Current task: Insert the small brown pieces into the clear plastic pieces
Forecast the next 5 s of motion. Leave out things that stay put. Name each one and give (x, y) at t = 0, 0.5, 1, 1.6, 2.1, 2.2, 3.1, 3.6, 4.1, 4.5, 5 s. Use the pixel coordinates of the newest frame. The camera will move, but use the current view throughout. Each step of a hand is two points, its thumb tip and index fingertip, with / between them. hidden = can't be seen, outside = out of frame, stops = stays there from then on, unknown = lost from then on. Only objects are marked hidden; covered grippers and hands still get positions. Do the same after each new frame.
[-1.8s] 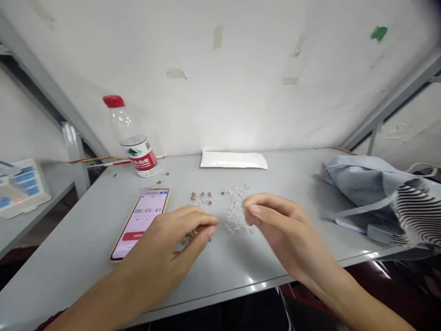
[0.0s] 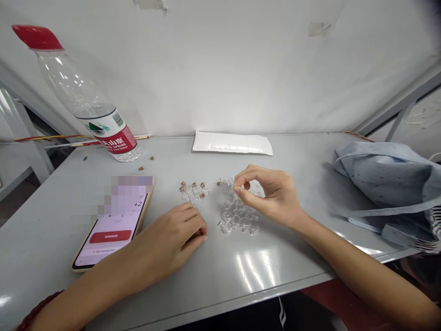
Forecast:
clear plastic ring: hidden (225, 227) (217, 229) (216, 226) (218, 244) (219, 248) (223, 205) stops
small brown piece: hidden hidden hidden hidden (215, 248) (217, 250) (218, 204) stops
small brown piece: hidden hidden hidden hidden hidden hidden hidden hidden hidden (194, 235) (198, 226)
left hand: (202, 232)/(202, 242) (204, 227)/(203, 231) (209, 230)/(206, 235) (211, 232)/(206, 238) (218, 255)/(207, 259) (219, 261)/(207, 261) (187, 229)/(185, 245) (192, 216)/(195, 222) (189, 235)/(187, 251) (188, 233)/(189, 246) (196, 221)/(196, 229)
right hand: (237, 190)/(238, 193) (227, 239)/(215, 231) (224, 237)/(212, 231) (222, 230)/(214, 225) (217, 247)/(219, 247) (216, 249)/(218, 251) (232, 224)/(229, 214) (225, 217)/(218, 215) (221, 214)/(217, 218) (219, 212)/(210, 215) (214, 225)/(210, 220)

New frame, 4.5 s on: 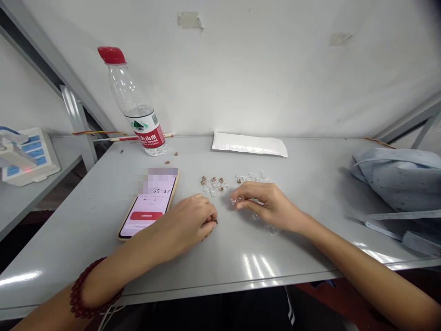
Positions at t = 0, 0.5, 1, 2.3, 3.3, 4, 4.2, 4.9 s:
clear plastic ring: (234, 201) (235, 207) (238, 211) (234, 201) (240, 212) stops
small brown piece: (216, 222) (220, 214) (235, 208) hidden (236, 207) stops
clear plastic ring: hidden hidden hidden hidden (247, 200) (238, 210) (239, 207) (238, 211)
left hand: (211, 220)/(212, 231) (218, 209)/(218, 218) (235, 206)/(237, 209) (216, 218)/(218, 225) (198, 190)/(201, 194) (231, 210)/(232, 215) (232, 211)/(233, 216) (233, 215)/(232, 220)
right hand: (240, 203)/(232, 205) (236, 213)/(232, 208) (236, 219)/(233, 212) (241, 203)/(231, 200) (251, 207)/(244, 204) (242, 212)/(236, 207) (242, 210)/(237, 204) (243, 214)/(240, 207)

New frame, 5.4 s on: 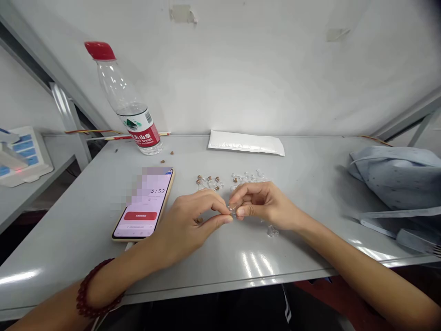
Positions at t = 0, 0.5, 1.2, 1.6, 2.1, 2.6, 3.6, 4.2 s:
clear plastic ring: (233, 211) (232, 212) (226, 216) (229, 196) (235, 195) (235, 195) hidden hidden
small brown piece: (231, 213) (230, 213) (223, 217) (227, 197) (231, 195) (231, 195) hidden hidden
clear plastic ring: hidden hidden hidden hidden (243, 190) (241, 190) (231, 202) (230, 204)
small brown piece: hidden hidden hidden hidden hidden (222, 209) (229, 200) (229, 202)
left hand: (228, 216)/(227, 221) (226, 215)/(225, 220) (223, 224)/(218, 225) (204, 228)/(205, 235) (209, 209)/(211, 216) (221, 207)/(218, 207) (228, 200)/(228, 199) (222, 202)/(231, 204)
right hand: (236, 213)/(232, 205) (237, 216)/(232, 209) (231, 216)/(226, 217) (234, 197)/(227, 197) (245, 195)/(239, 192) (242, 196)/(245, 191) (232, 203)/(230, 204) (231, 211)/(224, 209)

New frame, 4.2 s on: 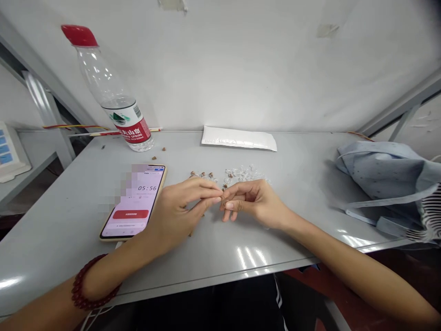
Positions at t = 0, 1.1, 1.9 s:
left hand: (216, 197)/(224, 200) (215, 206)/(231, 205) (203, 213)/(206, 214)
right hand: (224, 206)/(218, 205) (230, 194)/(226, 195) (224, 196)/(215, 197)

